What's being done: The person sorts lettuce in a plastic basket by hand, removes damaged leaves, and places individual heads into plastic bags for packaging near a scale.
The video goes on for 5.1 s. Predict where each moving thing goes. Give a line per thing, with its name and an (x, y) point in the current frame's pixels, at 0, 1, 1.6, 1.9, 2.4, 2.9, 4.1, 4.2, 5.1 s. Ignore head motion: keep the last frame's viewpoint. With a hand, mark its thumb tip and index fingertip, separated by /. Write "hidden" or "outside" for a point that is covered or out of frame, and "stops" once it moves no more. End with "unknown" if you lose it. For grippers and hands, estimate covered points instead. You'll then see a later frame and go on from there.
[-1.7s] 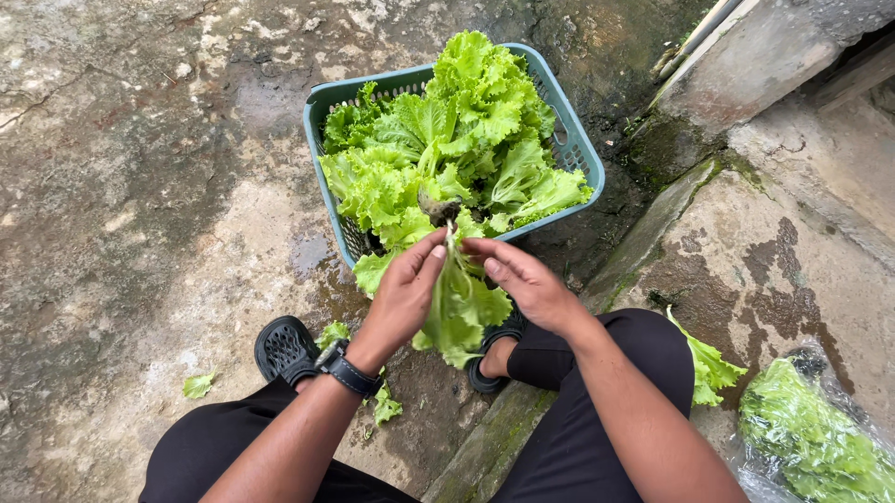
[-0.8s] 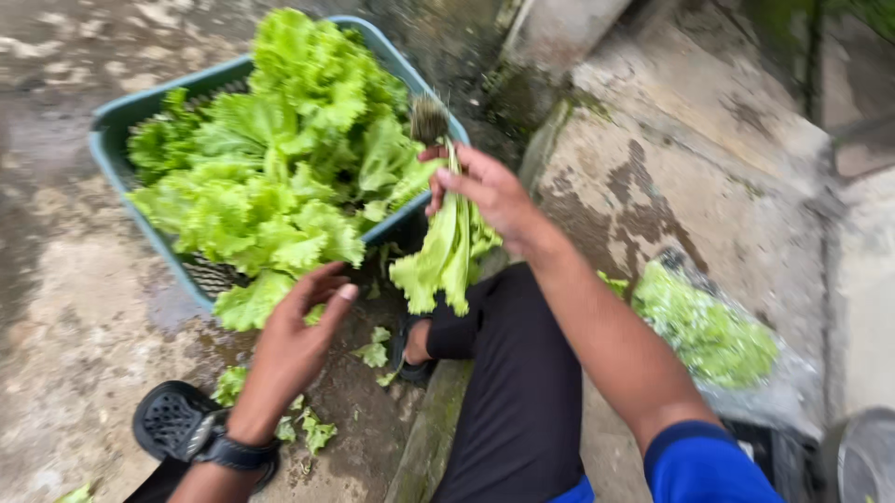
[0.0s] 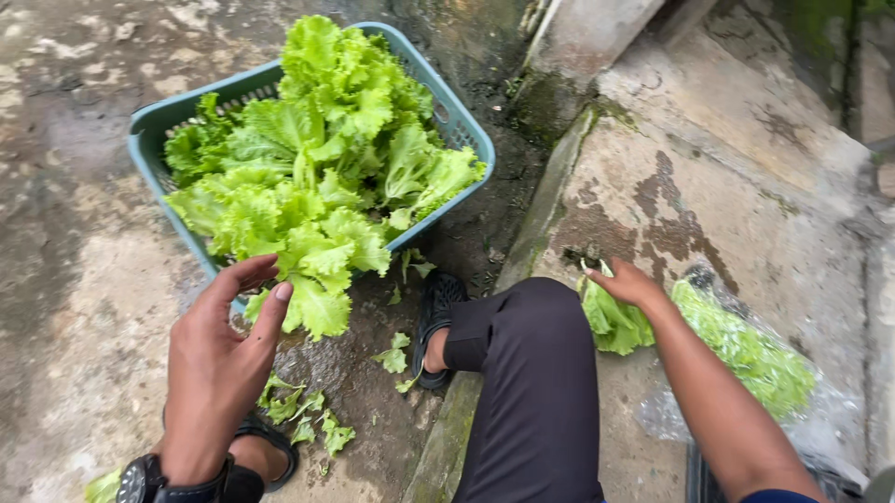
small lettuce head with root plug: (408, 168) (419, 171) (393, 271) (403, 323) (398, 318) (416, 293) (377, 322) (383, 318) (366, 341)
left hand: (287, 299)/(274, 269) (257, 258)/(240, 229) (404, 302)/(378, 258) (384, 318)/(382, 298) (332, 364)/(331, 355) (346, 338)/(348, 347) (412, 352)/(371, 303) (413, 351)/(382, 307) (351, 317)/(347, 314)
right hand: (573, 272)/(605, 251) (414, 158)/(414, 153) (446, 228)/(411, 224) (405, 296)/(387, 266) (398, 315)/(382, 303) (383, 346)/(373, 338) (409, 289)/(373, 260) (403, 297)/(373, 256) (364, 322)/(346, 285)

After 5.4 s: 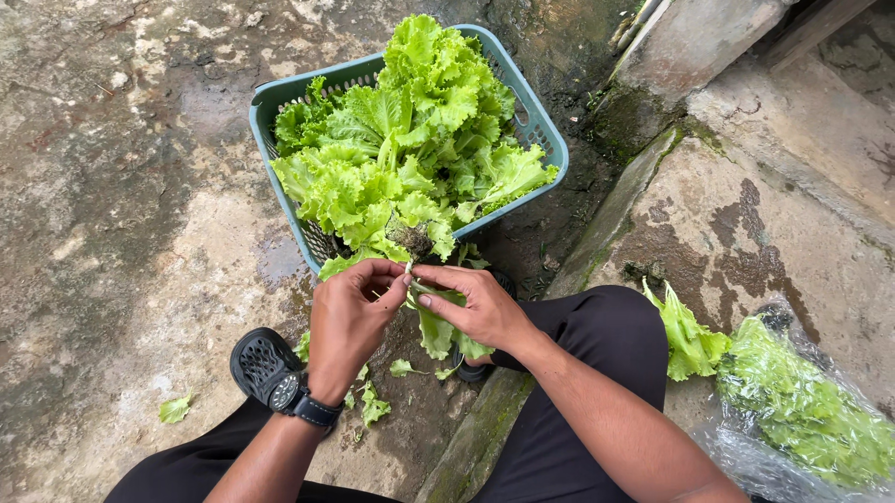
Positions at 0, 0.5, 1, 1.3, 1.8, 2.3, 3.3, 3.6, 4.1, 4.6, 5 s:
small lettuce head with root plug: (436, 307) (514, 245) (798, 295) (677, 316) hidden hidden hidden hidden (706, 331) stops
small leafy lettuce head with flat root plug: hidden hidden (382, 255) (382, 255) (382, 255) (382, 255) (425, 199) (491, 211) (449, 231) (425, 288) (474, 259)
left hand: (404, 289)/(403, 289) (356, 328)/(353, 333) (383, 386)/(380, 347) (391, 376)/(380, 332) (369, 315)/(357, 284) (318, 277)/(299, 244) (335, 225)/(334, 205) (424, 260)/(432, 237) (421, 258)/(421, 259) (426, 257)/(371, 175) (461, 271)/(456, 245)
right hand: (425, 306)/(410, 278) (536, 218)/(530, 189) (748, 266)/(748, 242) (647, 326)/(669, 289) (509, 239)/(509, 192) (409, 319)/(357, 272) (485, 178)/(456, 171) (525, 203)/(515, 204) (497, 281)/(498, 219) (449, 269)/(437, 256) (495, 242)/(486, 233)

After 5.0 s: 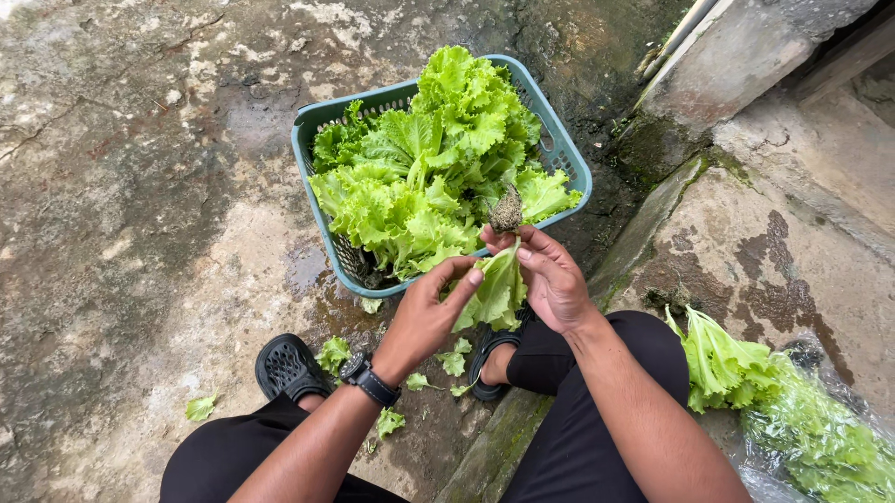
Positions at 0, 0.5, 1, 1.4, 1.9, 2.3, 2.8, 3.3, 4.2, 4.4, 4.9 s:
small leafy lettuce head with flat root plug: (496, 277) (472, 260) (487, 299) (481, 288) (481, 293) (483, 303) (473, 299) (465, 333) stops
left hand: (483, 287)/(480, 262) (418, 259)/(428, 245) (451, 303)/(423, 260) (491, 295)/(460, 261) (446, 313)/(447, 306) (371, 267)/(377, 262) (464, 364)/(463, 295) (400, 281)/(404, 277) (454, 334)/(438, 303) (447, 325)/(439, 310) (417, 303)/(416, 307)
right hand: (517, 261)/(509, 252) (509, 256)/(502, 258) (516, 251)/(497, 241) (505, 257)/(480, 232) (505, 259)/(484, 236) (485, 273)/(468, 249) (485, 272)/(473, 236) (466, 301)/(454, 293) (447, 314)/(445, 313) (451, 311)/(442, 311) (456, 306)/(449, 305)

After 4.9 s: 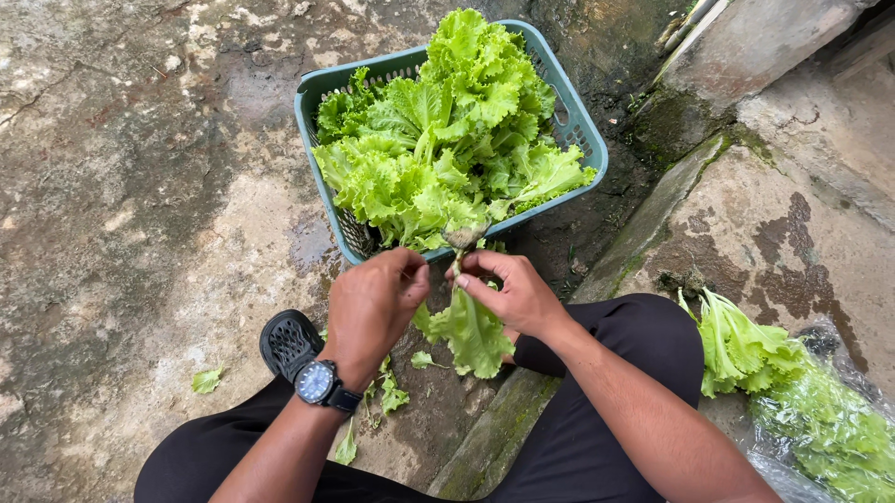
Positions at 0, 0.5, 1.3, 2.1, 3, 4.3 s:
small lettuce head with root plug: hidden hidden hidden hidden (685, 352) (565, 286)
small lettuce head with root plug: (743, 345) (743, 345) (743, 345) (743, 345) (714, 344) (563, 300)
small leafy lettuce head with flat root plug: (470, 314) (501, 279) (499, 286) (723, 339) (704, 343) (565, 286)
left hand: (423, 279)/(422, 284) (459, 290)/(433, 245) (522, 309)/(505, 285) (428, 283)/(423, 253) (435, 291)/(427, 264) (553, 325)/(480, 198)
right hand: (463, 284)/(456, 282) (519, 241)/(504, 239) (497, 245)/(483, 215) (677, 328)/(693, 297) (645, 307)/(695, 317) (564, 233)/(560, 226)

